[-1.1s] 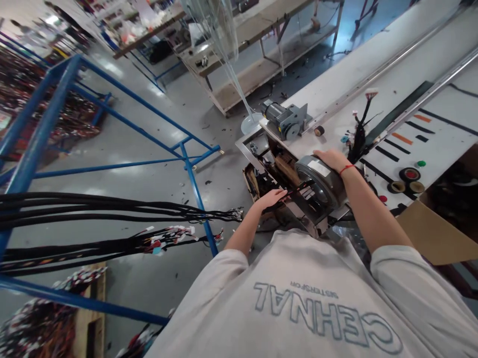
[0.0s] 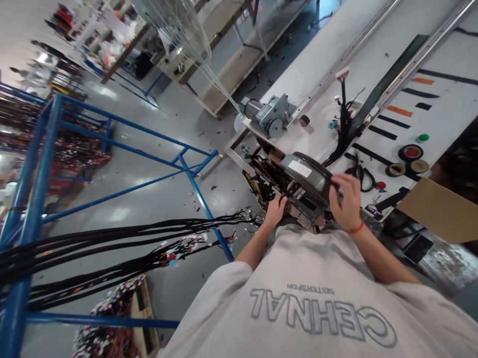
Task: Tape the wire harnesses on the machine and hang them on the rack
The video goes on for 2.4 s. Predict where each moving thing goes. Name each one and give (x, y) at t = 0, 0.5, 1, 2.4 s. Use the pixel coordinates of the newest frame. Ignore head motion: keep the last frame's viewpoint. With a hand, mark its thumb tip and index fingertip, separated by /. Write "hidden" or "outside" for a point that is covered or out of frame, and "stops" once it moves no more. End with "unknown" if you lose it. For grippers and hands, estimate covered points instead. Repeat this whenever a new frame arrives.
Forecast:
left hand: (284, 196)/(286, 198) (286, 190)/(285, 195) (294, 201)/(291, 200) (303, 197)/(312, 201)
right hand: (329, 188)/(323, 185) (312, 216)/(312, 210) (304, 207)/(305, 197) (325, 223)/(327, 208)

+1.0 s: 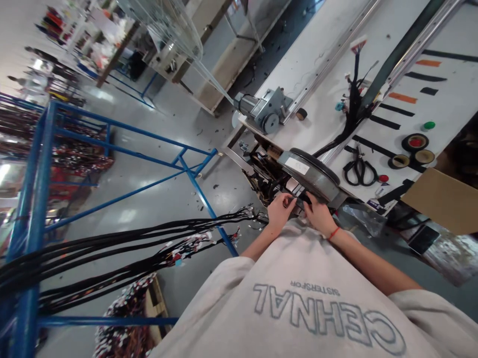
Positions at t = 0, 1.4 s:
left hand: (294, 199)/(291, 198) (303, 194)/(313, 198)
right hand: (305, 204)/(306, 194) (327, 221)/(328, 206)

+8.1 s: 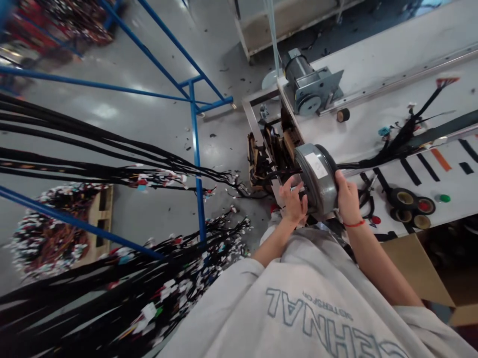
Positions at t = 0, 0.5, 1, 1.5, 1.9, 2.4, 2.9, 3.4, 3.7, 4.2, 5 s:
black tape roll: (403, 198) (403, 198) (403, 198) (403, 198) (403, 198) (403, 198) (403, 198) (401, 201) (295, 225) (303, 220) hidden
left hand: (309, 195)/(304, 185) (265, 140)/(265, 139) (304, 211)/(303, 203) (292, 192)/(298, 195) (294, 197)/(294, 198) (302, 197)/(300, 194) unknown
right hand: (339, 171)/(341, 192) (338, 168)/(346, 191) (338, 168)/(346, 190) (342, 172)/(345, 194) (343, 178)/(348, 198) (344, 180)/(349, 201) (352, 181)/(345, 195) (385, 203)/(392, 208) (294, 233)/(301, 227) (298, 218)/(306, 213) (289, 218)/(288, 211)

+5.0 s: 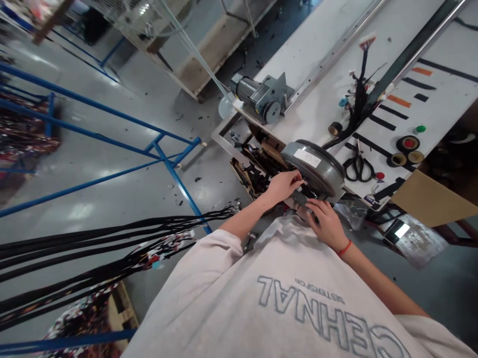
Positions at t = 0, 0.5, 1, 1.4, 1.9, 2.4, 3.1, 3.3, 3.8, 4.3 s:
black wire harness with connectors: (348, 131) (348, 131) (348, 131) (348, 131) (348, 131) (348, 131) (341, 140) (342, 139) (338, 140) (334, 137)
left hand: (303, 182)/(301, 183) (305, 185)/(305, 200) (300, 180)/(303, 196) (302, 195)/(297, 196) (309, 189)/(301, 190) (295, 186)/(290, 190) (286, 186)/(286, 195) (285, 187)/(286, 195) (279, 202)/(280, 208) (282, 206)/(285, 211)
right hand: (307, 213)/(303, 207) (308, 207)/(300, 198) (308, 212)/(303, 211) (303, 200)/(296, 183) (313, 207)/(307, 194) (298, 188)/(303, 190) (295, 202)/(301, 206) (300, 197)/(308, 201) (288, 180)/(292, 179) (272, 205)/(263, 198)

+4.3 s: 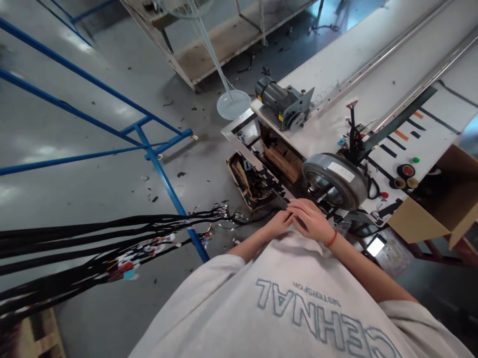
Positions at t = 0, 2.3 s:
left hand: (297, 216)/(297, 221) (308, 206)/(304, 214)

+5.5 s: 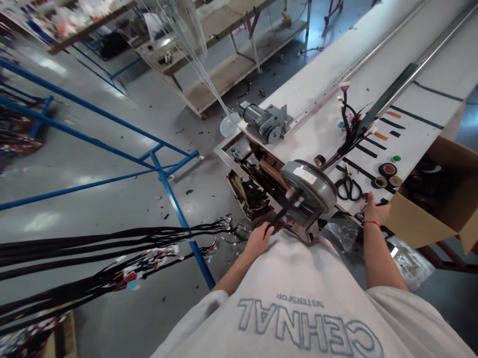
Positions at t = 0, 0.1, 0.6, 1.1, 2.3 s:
black wire harness with connectors: (338, 155) (339, 156) (342, 153) (341, 153) (351, 150)
left hand: (271, 227)/(272, 230) (274, 224)/(275, 227) (286, 213)/(286, 220) (286, 213)/(288, 219) (279, 223)/(276, 231)

